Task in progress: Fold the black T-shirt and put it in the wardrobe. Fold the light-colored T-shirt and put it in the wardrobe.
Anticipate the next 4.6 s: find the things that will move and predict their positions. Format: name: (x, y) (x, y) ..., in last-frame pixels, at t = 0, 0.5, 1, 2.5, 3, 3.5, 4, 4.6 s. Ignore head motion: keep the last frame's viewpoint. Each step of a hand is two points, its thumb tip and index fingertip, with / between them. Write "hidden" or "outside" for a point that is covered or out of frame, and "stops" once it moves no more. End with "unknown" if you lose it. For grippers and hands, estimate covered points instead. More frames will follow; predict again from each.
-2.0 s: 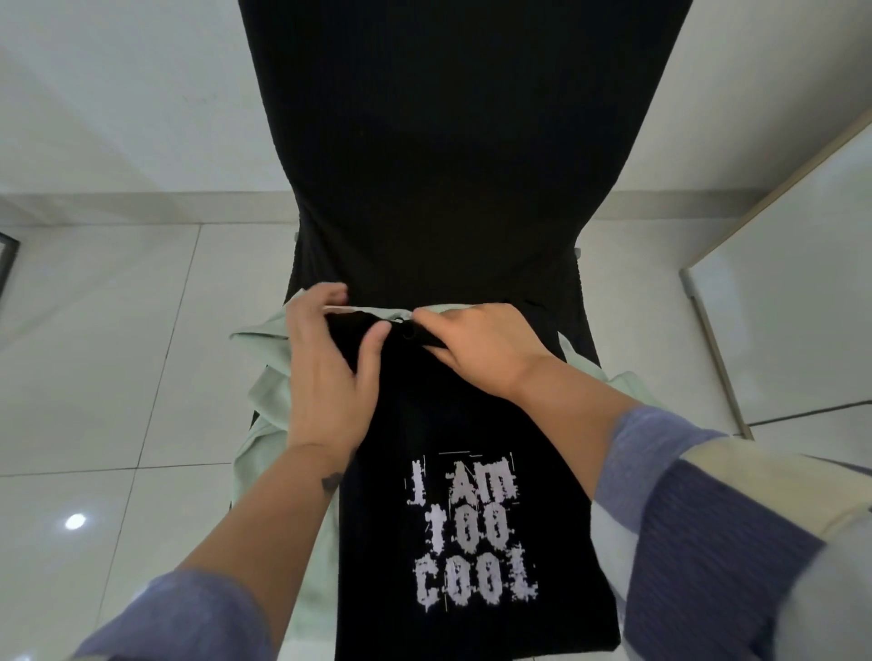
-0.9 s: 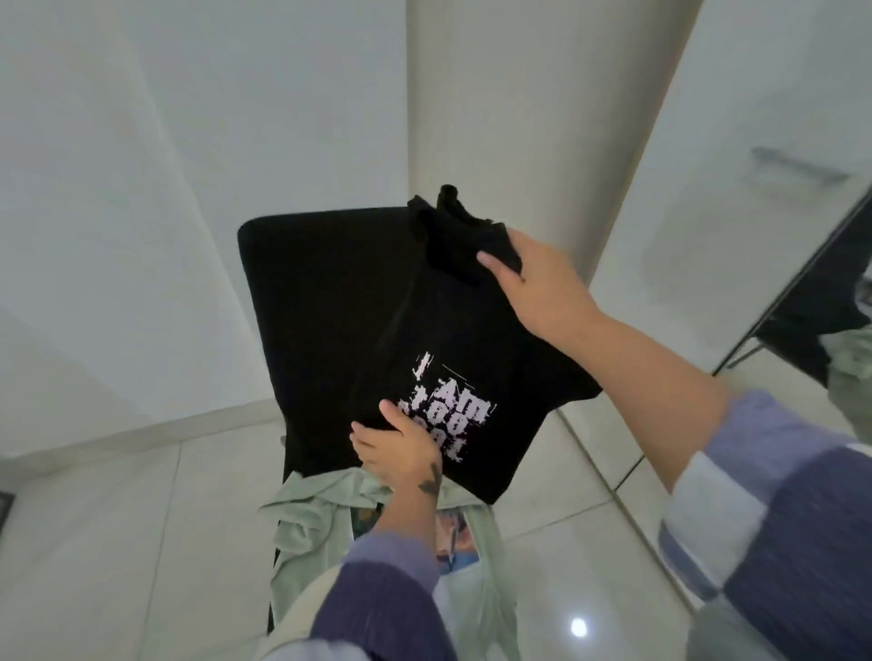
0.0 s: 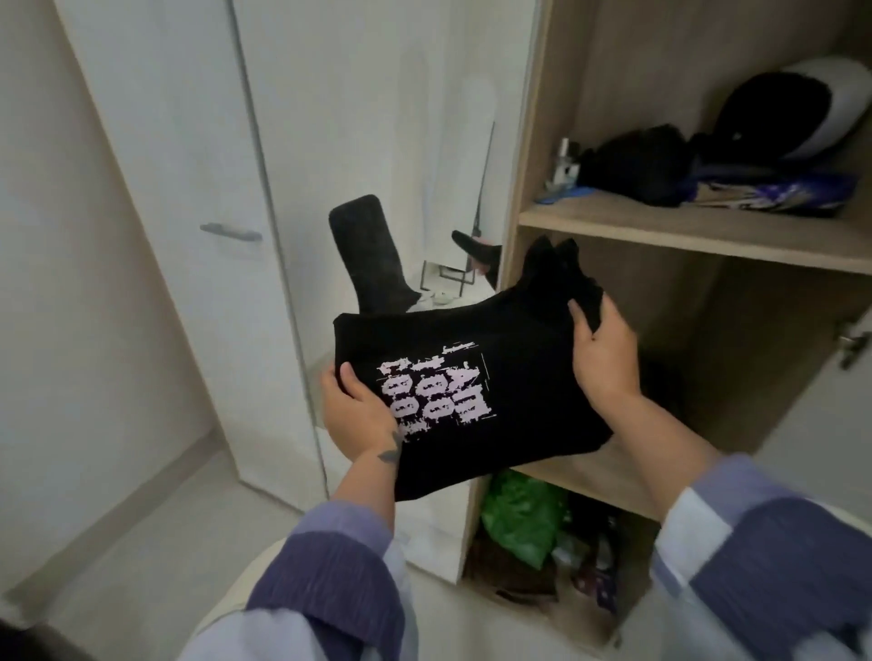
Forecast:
black T-shirt with white lettering: (477, 388) (629, 417) (596, 455) (593, 458) hidden hidden hidden hidden
left hand: (338, 366)/(345, 368) (527, 371)/(523, 372) (531, 400)/(528, 401) (433, 508)/(407, 474) outside outside outside outside
right hand: (577, 300)/(580, 281) (724, 388)/(730, 378) (664, 444)/(667, 437) (474, 485)/(473, 457) (138, 657)/(138, 602) outside outside outside

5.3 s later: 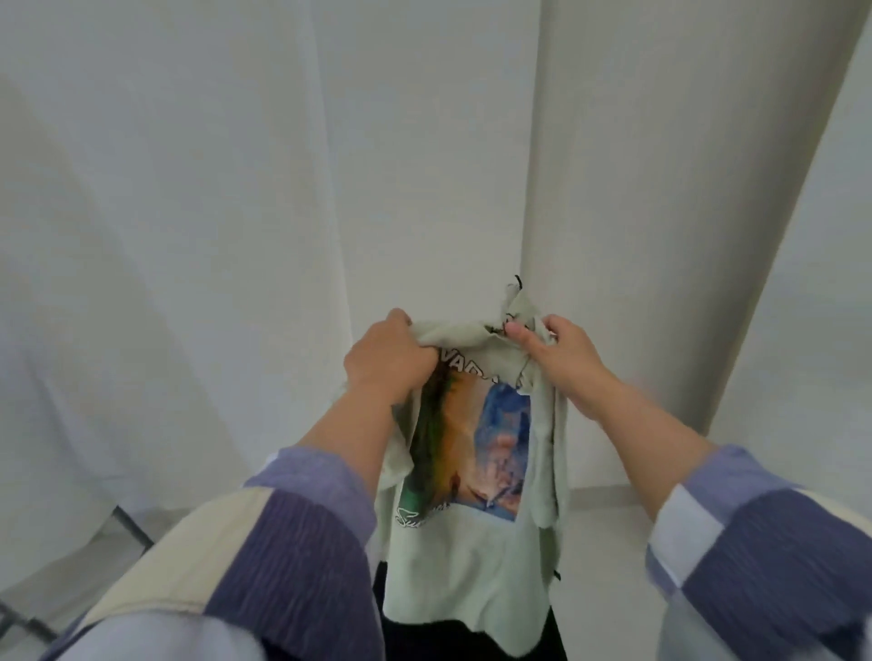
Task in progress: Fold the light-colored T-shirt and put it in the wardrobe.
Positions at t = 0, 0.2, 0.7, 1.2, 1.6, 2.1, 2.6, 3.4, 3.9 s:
light green Nevada T-shirt: (470, 463) (471, 420) (477, 428) (483, 477) (463, 479) (459, 495) (457, 492) (485, 465) (459, 414)
left hand: (417, 347)/(411, 329) (394, 295)/(400, 281) (403, 271)/(402, 264) (352, 305)/(344, 306) (325, 322)/(340, 313) (339, 329)/(355, 335) (407, 264)/(421, 267) (402, 280)/(427, 286) (412, 267)/(442, 279)
right hand: (504, 321)/(519, 333) (510, 284)/(521, 293) (555, 282)/(558, 257) (555, 289)/(563, 283) (537, 297)/(549, 296) (552, 321)/(542, 317) (601, 306)/(599, 314) (540, 268)/(510, 282) (533, 262)/(507, 260)

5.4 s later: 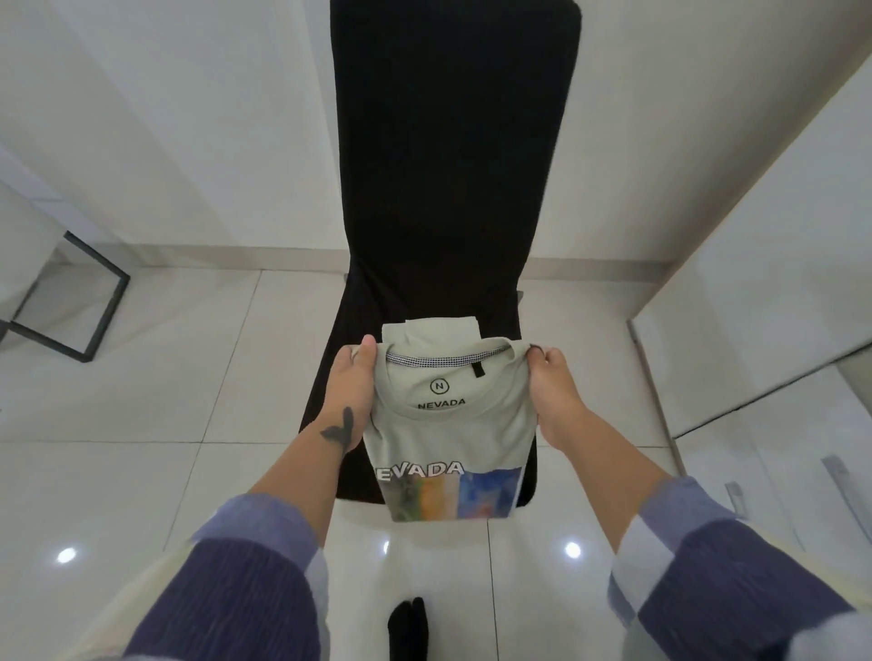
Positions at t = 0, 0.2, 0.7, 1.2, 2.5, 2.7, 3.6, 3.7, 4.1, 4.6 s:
light green Nevada T-shirt: (447, 439) (439, 410) (442, 414) (442, 417) (724, 169) outside hidden hidden hidden outside
left hand: (370, 332)/(382, 355) (368, 311)/(371, 326) (377, 334)/(373, 338) (383, 327)/(376, 318) (514, 248)/(516, 284) (694, 165)/(668, 212) unknown
right hand: (535, 349)/(523, 358) (507, 318)/(501, 322) (482, 332)/(485, 331) (404, 341)/(411, 318) outside outside unknown

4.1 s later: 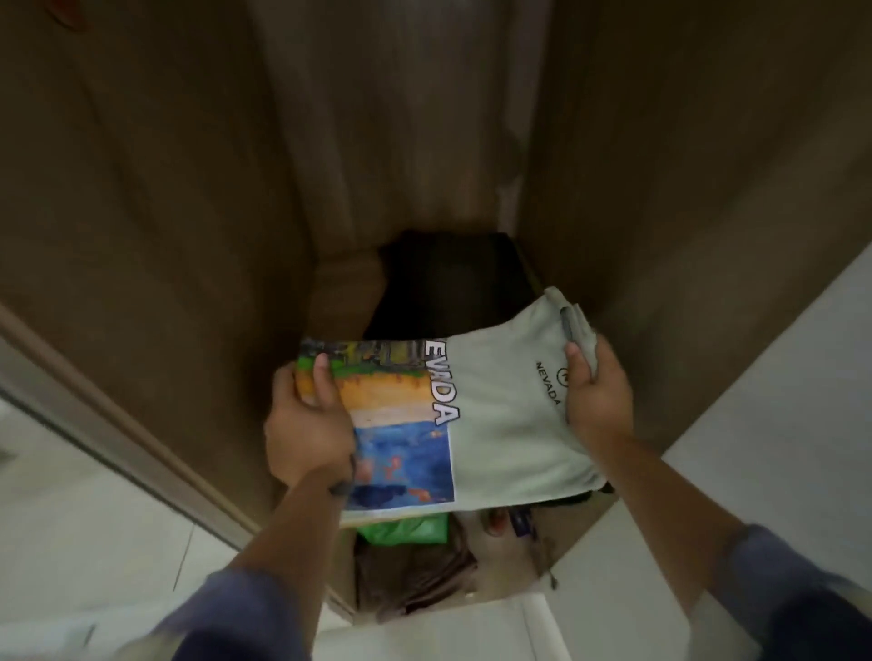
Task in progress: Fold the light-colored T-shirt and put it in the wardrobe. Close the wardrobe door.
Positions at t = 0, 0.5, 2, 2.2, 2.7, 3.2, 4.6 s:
white wardrobe door: (783, 443) (783, 443) (783, 443) (783, 443) (783, 443) outside outside
left hand: (315, 355)/(304, 362) (423, 407)/(392, 362) unknown
right hand: (573, 341)/(574, 324) (470, 401)/(480, 359) unknown

